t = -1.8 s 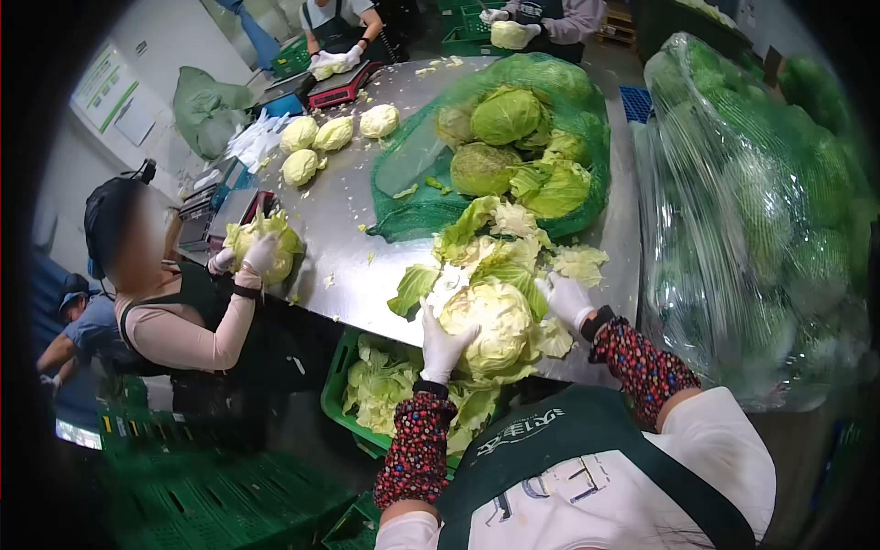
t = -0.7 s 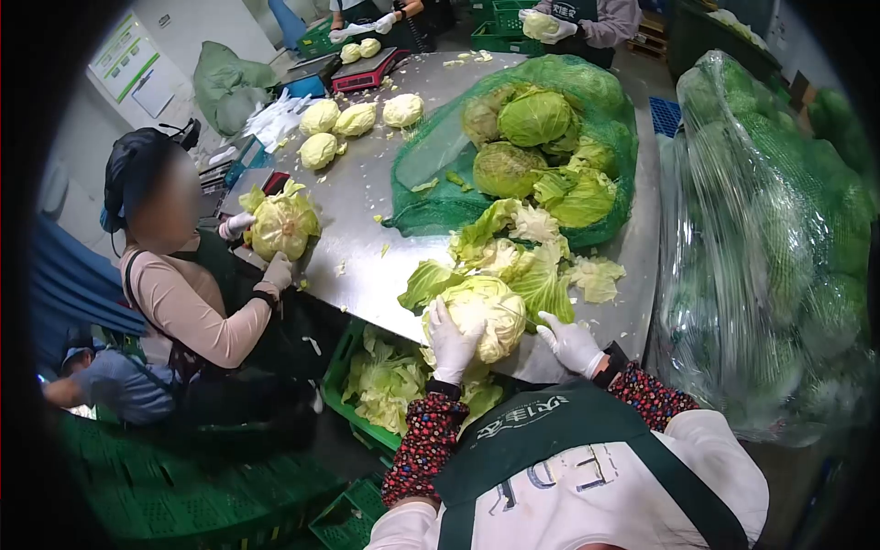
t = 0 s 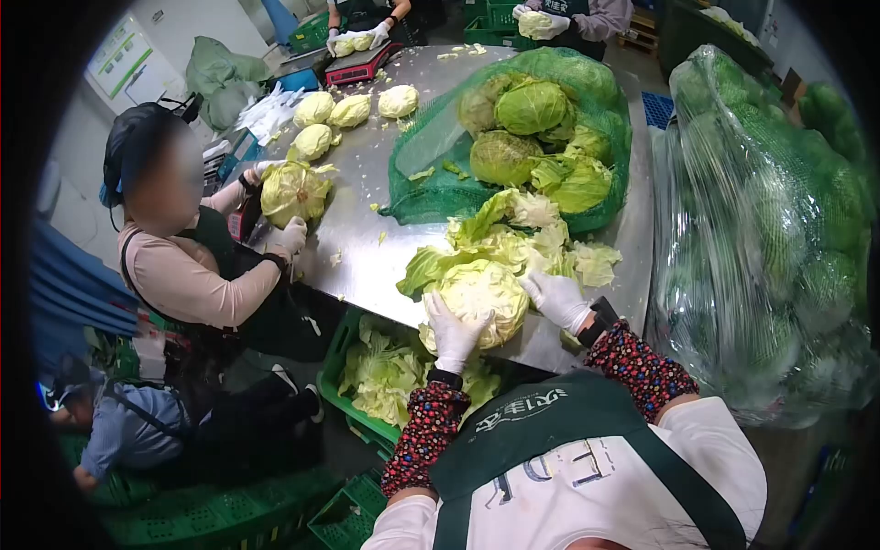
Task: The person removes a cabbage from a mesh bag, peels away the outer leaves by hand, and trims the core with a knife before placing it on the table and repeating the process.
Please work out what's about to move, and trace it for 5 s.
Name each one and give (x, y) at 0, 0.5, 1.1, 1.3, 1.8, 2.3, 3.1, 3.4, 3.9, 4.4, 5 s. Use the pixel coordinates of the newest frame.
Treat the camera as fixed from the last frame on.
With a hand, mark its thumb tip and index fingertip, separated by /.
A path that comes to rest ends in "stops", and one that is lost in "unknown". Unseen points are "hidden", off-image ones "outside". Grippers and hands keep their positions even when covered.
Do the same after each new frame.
pale green cabbage: (481, 302) (479, 303) (482, 299) (484, 303) (477, 302) (479, 311) (443, 286) (469, 285) (470, 281) (485, 298) (458, 295)
curved knife: (520, 279) (507, 296) (516, 277) (512, 267) (503, 245) (518, 283) (530, 284) (500, 263) (523, 246) (504, 248) (480, 252)
left hand: (489, 313)/(432, 290) (487, 315)/(433, 287) (488, 316)/(436, 284) (492, 318)/(440, 287) (499, 323)/(455, 293) (484, 328)/(466, 288) (455, 318)/(419, 291) (487, 320)/(437, 284) (485, 317)/(438, 284) (513, 324)/(455, 301) (487, 310)/(427, 287)
right hand: (527, 278)/(537, 283) (521, 302)/(535, 298) (521, 285)/(532, 288) (522, 269)/(524, 275) (513, 254)/(520, 269) (517, 319)/(525, 283) (530, 326)/(523, 297) (494, 289)/(510, 272) (508, 269)/(510, 275) (507, 275)/(515, 262) (477, 281)/(477, 266)

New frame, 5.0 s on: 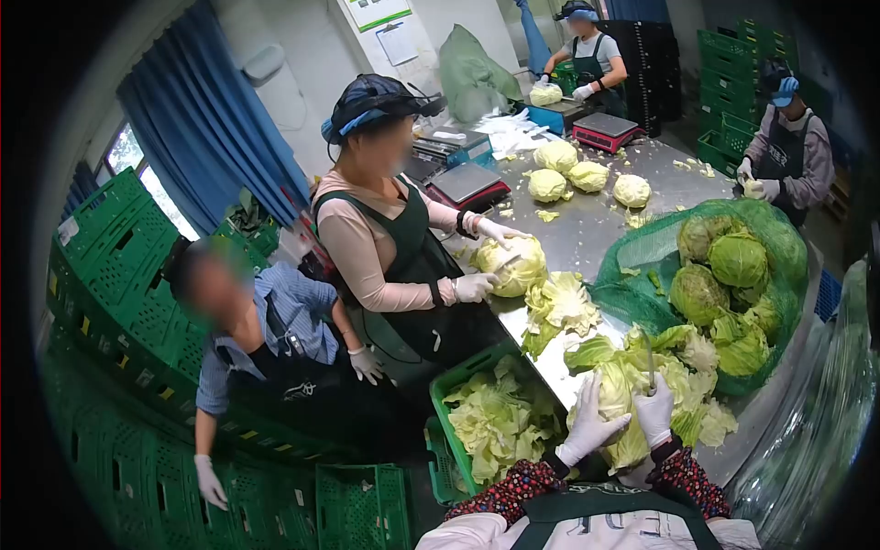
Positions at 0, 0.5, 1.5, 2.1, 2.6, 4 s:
pale green cabbage: (615, 392) (609, 392) (575, 400) (575, 397) (570, 396) (530, 412)
curved knife: (650, 368) (646, 374) (692, 376) (594, 418) (580, 444) (648, 384)
pile of green outer cabbage leaves: (657, 364) (657, 364) (657, 364) (657, 364) (657, 364) (609, 390)
left hand: (626, 416)/(596, 372) (617, 418)/(591, 372) (581, 396)/(556, 370) (578, 393)/(553, 373) (570, 379)/(544, 364) (499, 415)/(509, 408)
right hand: (634, 389)/(642, 378) (624, 390)/(625, 389) (668, 393)/(672, 398) (595, 437)/(605, 420) (588, 453)/(595, 446) (632, 408)/(645, 386)

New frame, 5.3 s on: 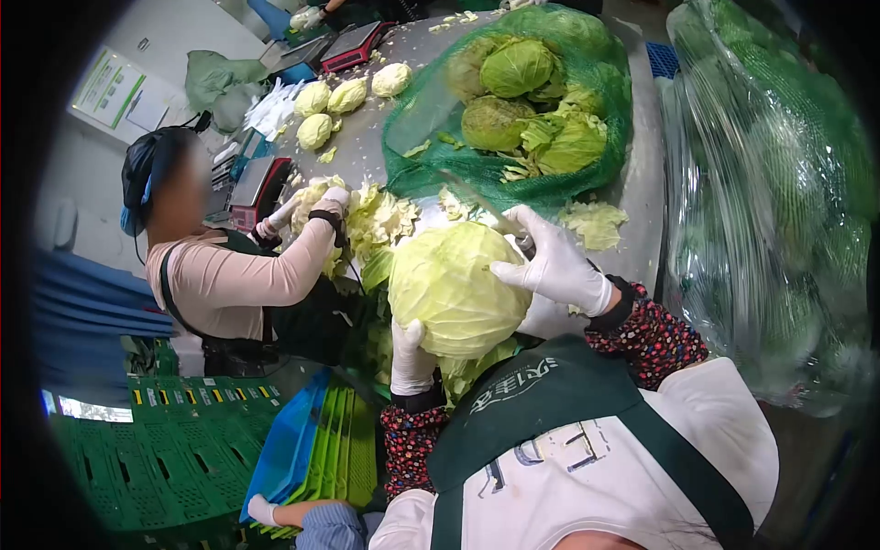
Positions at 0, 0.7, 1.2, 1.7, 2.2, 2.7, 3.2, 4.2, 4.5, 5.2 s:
pale green cabbage: (459, 289) (473, 298) (490, 264) (499, 270) (500, 270) (504, 273) (461, 241) (434, 282) (448, 273) (467, 251)
curved knife: (500, 220) (538, 229) (545, 245) (531, 272) (530, 266) (527, 232) (537, 203) (554, 174) (486, 259) (518, 212)
pile of pale cabbage leaves: hidden hidden hidden hidden hidden hidden hidden (566, 242) (566, 220) (566, 220)
left hand: (420, 322)/(424, 274) (398, 314)/(434, 280) (476, 271)/(450, 254) (481, 260)/(463, 255) (484, 258)/(465, 252) (489, 267)/(465, 259) (425, 261)/(436, 245) (445, 278)/(487, 256) (453, 272)/(495, 253) (450, 272)/(461, 255)
right hand: (493, 270)/(498, 228) (531, 313)/(503, 226) (543, 249)/(533, 261) (549, 279)/(561, 277) (542, 275)/(556, 276) (526, 235)/(538, 219) (532, 231)/(549, 194) (556, 208)/(560, 193) (496, 296)/(512, 230) (512, 249)/(518, 241)

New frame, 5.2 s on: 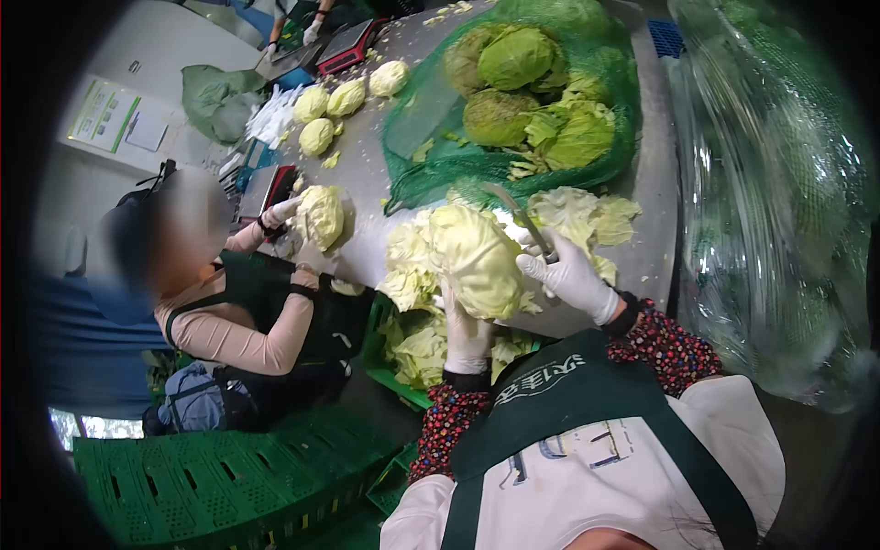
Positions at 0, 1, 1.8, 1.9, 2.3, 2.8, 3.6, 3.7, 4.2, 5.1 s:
pale green cabbage: (474, 261) (513, 275) (512, 278) (505, 280) (510, 256) (525, 250) (528, 244) (528, 244) (523, 244) (555, 236)
curved knife: (524, 220) (549, 282) (568, 232) (570, 234) (565, 212) (567, 203) (537, 214) (535, 216) (569, 197) hidden
left hand: (459, 283)/(469, 262) (508, 281)/(478, 267) (499, 290)/(485, 275) (485, 293)/(484, 273) (504, 280)/(495, 252) (516, 270)/(485, 235) (546, 261)/(499, 223) (547, 256)/(500, 222) (542, 258)/(504, 225) (567, 263)/(526, 217)
right hand: (519, 261)/(526, 250) (556, 294)/(566, 298) (573, 247)/(577, 273) (571, 250)/(568, 261) (546, 260)/(556, 238) (554, 239)/(566, 239) (543, 250)/(553, 231) (543, 247)/(553, 229) (571, 218)/(578, 208) (579, 226)/(582, 223)

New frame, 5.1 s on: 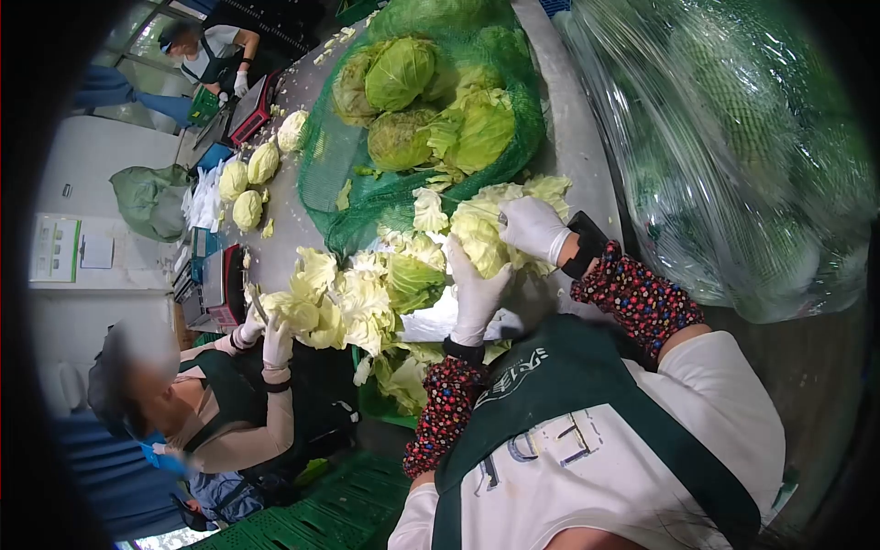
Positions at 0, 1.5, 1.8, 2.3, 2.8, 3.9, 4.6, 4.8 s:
pale green cabbage: (484, 245) (442, 281) (440, 276) (437, 270) (442, 268) (443, 259) (441, 262) (441, 267)
curved knife: hidden hidden hidden (425, 235) (426, 229) (420, 246) (463, 164) (471, 160)
left hand: (505, 266)/(450, 236) (444, 291)/(414, 280) (424, 283)/(414, 273) (423, 258)/(400, 249) (416, 263)/(396, 250) (463, 266)/(408, 246) (444, 267)/(392, 260) (440, 277)/(397, 266)
right hand: (504, 226)/(508, 221) (498, 258)/(496, 246) (473, 274)/(475, 241) (447, 269)/(447, 242) (444, 245)/(448, 238) (450, 256)/(441, 234) (454, 197)/(459, 202) (460, 194)/(464, 199)

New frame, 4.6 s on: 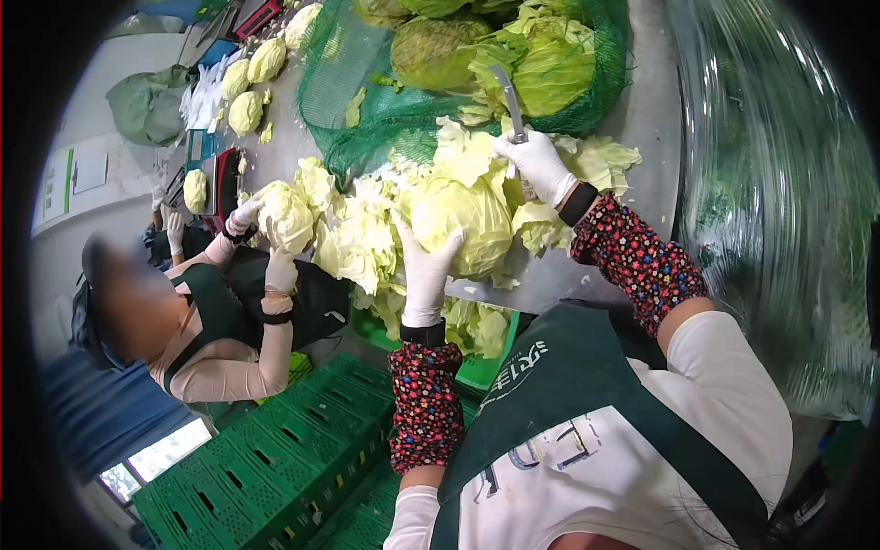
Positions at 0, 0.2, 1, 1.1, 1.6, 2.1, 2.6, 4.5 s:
pale green cabbage: (461, 224) (459, 235) (411, 322) (409, 338) (367, 355) (352, 337) (355, 334) (295, 123)
curved knife: (512, 104) (523, 103) (472, 225) (516, 162) (493, 151) (432, 237) (467, 191) (496, 144)
left hand: (463, 235)/(400, 208) (457, 254)/(405, 220) (413, 334)/(366, 296) (401, 348)/(362, 307) (375, 366)/(335, 322) (377, 348)/(321, 317) (319, 354)/(325, 299) (287, 142)/(301, 133)
right hand: (491, 143)/(496, 149) (501, 143)/(504, 148) (476, 240)/(485, 202) (501, 194)/(514, 172) (481, 191)/(505, 165) (429, 315)/(423, 262) (472, 250)/(463, 227) (498, 178)/(503, 172)

